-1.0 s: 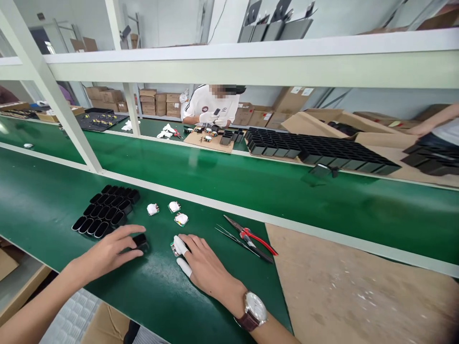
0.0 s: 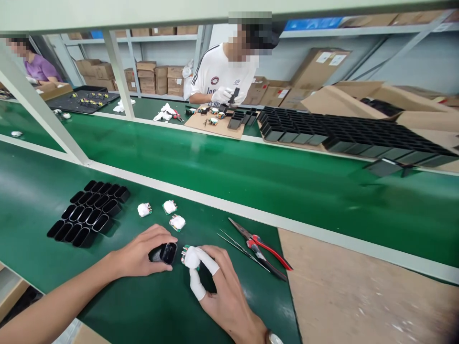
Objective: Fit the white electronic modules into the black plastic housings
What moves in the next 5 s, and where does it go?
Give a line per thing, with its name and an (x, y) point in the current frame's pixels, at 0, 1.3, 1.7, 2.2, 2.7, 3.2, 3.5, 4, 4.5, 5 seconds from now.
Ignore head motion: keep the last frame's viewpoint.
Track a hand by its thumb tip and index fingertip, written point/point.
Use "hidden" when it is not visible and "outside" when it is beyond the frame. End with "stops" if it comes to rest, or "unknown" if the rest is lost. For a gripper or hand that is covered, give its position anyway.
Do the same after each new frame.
white electronic module: (190, 257) (173, 274) (176, 267) hidden hidden hidden hidden (173, 177) stops
black plastic housing: (165, 253) (167, 267) (165, 267) (175, 263) (186, 275) (181, 185) (168, 169) (173, 179) stops
white electronic module: (177, 222) (177, 222) (177, 222) (177, 222) (177, 222) (177, 222) (177, 222) (177, 222) (190, 240) (196, 247)
black plastic housing: hidden hidden hidden hidden hidden hidden hidden (94, 222) (161, 241) (172, 243)
left hand: (171, 268)/(180, 242) (175, 276)/(184, 254) (172, 271)/(181, 258) (172, 271)/(181, 274) (176, 260)/(170, 257) (172, 182)/(162, 182) (166, 162)/(162, 161) (105, 229)/(102, 219) (161, 255)/(164, 251) (174, 259)/(181, 227)
right hand: (198, 267)/(193, 250) (185, 281)/(179, 266) (184, 276)/(177, 266) (187, 276)/(178, 263) (202, 262)/(189, 244) (198, 262)/(187, 246) (198, 260)/(186, 247) (190, 251)/(185, 233) (195, 246)/(186, 233) (204, 255)/(199, 238)

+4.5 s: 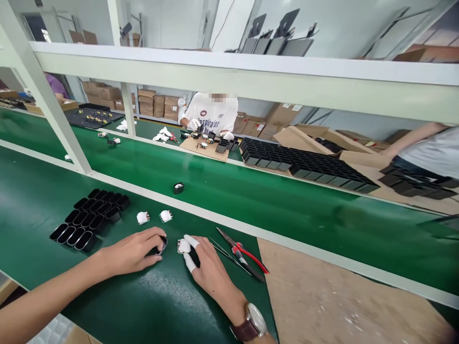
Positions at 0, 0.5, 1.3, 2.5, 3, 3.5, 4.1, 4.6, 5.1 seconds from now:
white electronic module: (184, 247) (190, 250) (188, 261) (180, 259) (178, 259) hidden hidden (201, 236) (197, 187)
black plastic housing: (159, 245) (174, 243) (177, 254) (177, 256) (175, 253) (190, 250) (199, 251) (199, 240) (196, 189)
left hand: (159, 257)/(162, 253) (169, 263)/(177, 233) (175, 281)/(175, 254) (180, 279)/(178, 257) (174, 273)/(174, 262) (171, 271)/(175, 271) (171, 243)/(158, 243) (176, 232)/(174, 234) (162, 180)/(160, 174)
right hand: (189, 252)/(181, 239) (197, 258)/(193, 242) (193, 272)/(192, 253) (181, 277)/(179, 261) (183, 275)/(177, 261) (184, 276)/(175, 261) (192, 265)/(186, 247) (204, 270)/(189, 253) (199, 263)/(189, 253)

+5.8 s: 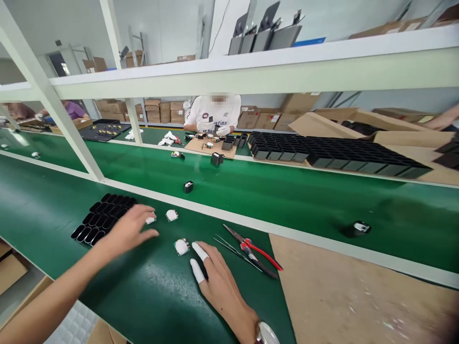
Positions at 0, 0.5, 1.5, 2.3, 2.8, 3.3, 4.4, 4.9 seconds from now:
white electronic module: (181, 247) (186, 258) (186, 251) (184, 251) (178, 250) (176, 250) (170, 250) (168, 249)
black plastic housing: hidden (145, 220) (174, 243) (176, 248) (172, 249) (172, 248) (169, 252) (169, 252)
metal tweezers: (237, 252) (237, 252) (237, 252) (237, 252) (237, 252) (202, 258) (195, 258) (194, 258)
left hand: (155, 233)/(156, 221) (151, 236)/(143, 240) (174, 261)/(183, 235) (177, 267)/(186, 241) (175, 265)/(183, 241) (177, 263)/(182, 237) (179, 265)/(184, 240) (179, 266)/(184, 239)
right hand: (197, 261)/(191, 244) (192, 264)/(184, 253) (196, 267)/(189, 254) (192, 269)/(187, 259) (185, 267)/(181, 255) (210, 262)/(198, 252) (201, 258)/(193, 262) (197, 258)/(190, 265)

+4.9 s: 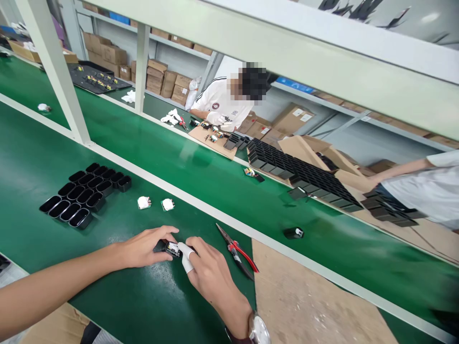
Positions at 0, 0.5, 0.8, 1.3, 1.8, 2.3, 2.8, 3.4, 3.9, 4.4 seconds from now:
white electronic module: (174, 247) (177, 248) (195, 247) hidden hidden hidden hidden (213, 177) stops
black plastic housing: (171, 248) (173, 249) (179, 249) (188, 250) (210, 249) (227, 255) (196, 167) (208, 179) stops
white electronic module: (167, 204) (167, 204) (167, 204) (167, 204) (167, 204) (167, 204) (167, 204) (167, 204) (177, 246) (184, 258)
black plastic housing: hidden hidden hidden hidden hidden hidden hidden (125, 180) (155, 234) (168, 241)
metal tweezers: (186, 250) (201, 242) (208, 245) (213, 248) stops
left hand: (171, 257)/(180, 232) (169, 258)/(179, 234) (168, 256)/(177, 259) (171, 258)/(176, 262) (178, 236)/(171, 239) (175, 240)/(169, 237) (171, 162)/(165, 163) (129, 190)/(124, 188) (156, 243)/(164, 231) (165, 261)/(177, 226)
right hand: (194, 254)/(186, 259) (203, 245)/(194, 238) (207, 248)/(201, 238) (185, 265)/(178, 249) (183, 266)/(193, 239) (193, 258)/(196, 236) (191, 255)/(188, 238) (178, 230)/(176, 216) (192, 255)/(176, 238) (190, 269)/(184, 248)

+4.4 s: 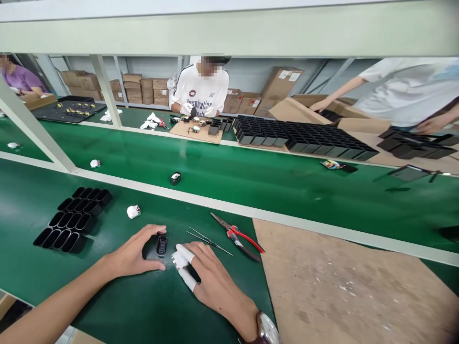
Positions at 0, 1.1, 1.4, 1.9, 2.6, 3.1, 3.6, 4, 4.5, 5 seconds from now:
white electronic module: (179, 259) (172, 258) (171, 258) (170, 260) (167, 257) (167, 261) (171, 262) (173, 261) hidden hidden
black plastic housing: (161, 246) (159, 256) (160, 255) (162, 260) (166, 259) (166, 263) (170, 264) (171, 263) (169, 249) (165, 183)
white electronic module: (95, 163) (95, 163) (95, 163) (95, 163) (95, 163) (155, 178) (154, 215) stops
left hand: (162, 266)/(166, 229) (168, 265)/(176, 240) (167, 265)/(176, 240) (168, 268)/(178, 246) (159, 267)/(173, 234) (160, 181)/(163, 177) (166, 259)/(170, 232) (166, 271)/(173, 267) (165, 239)/(162, 245) (160, 182)/(154, 182)
right hand: (187, 268)/(175, 248) (182, 269)/(177, 253) (181, 269)/(175, 253) (178, 269)/(170, 254) (170, 270)/(167, 256) (167, 273)/(167, 264) (208, 246)/(197, 235) (211, 252)/(196, 238) (204, 245)/(195, 232) (214, 246)/(200, 234)

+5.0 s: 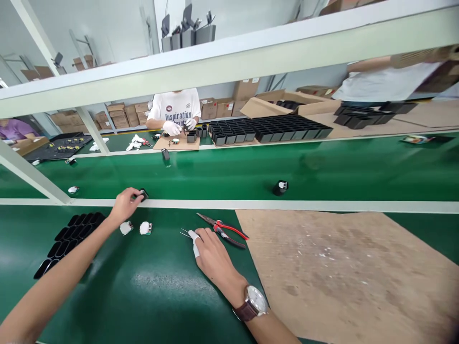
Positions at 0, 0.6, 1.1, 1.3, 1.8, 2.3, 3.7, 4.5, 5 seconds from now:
black plastic housing: (141, 195) (126, 194) stops
white electronic module: (146, 227) (146, 227) (143, 230) (157, 244) (168, 261) (168, 259) (163, 262) (160, 264) (161, 266)
black plastic housing: hidden (97, 218) (129, 228) (129, 246) (151, 256) (150, 254) (158, 265) (161, 267) (161, 269)
white electronic module: (72, 189) (72, 189) (72, 189) (72, 189) (72, 189) (72, 189) (72, 189) (72, 189) (97, 213)
left hand: (146, 196)/(141, 198) (112, 209)/(105, 210) (131, 230)/(131, 237) (137, 247)/(138, 249) (159, 271)/(156, 254) (158, 265)/(158, 237) (164, 272)/(168, 249) (155, 244)/(163, 222) (162, 199)/(164, 195)
right hand: (204, 245)/(190, 237) (195, 242)/(187, 238) (149, 236)/(144, 231) (158, 247)/(157, 236) (178, 272)/(166, 249) (178, 265)/(166, 249) (171, 268)/(163, 260) (168, 275)/(157, 261) unknown

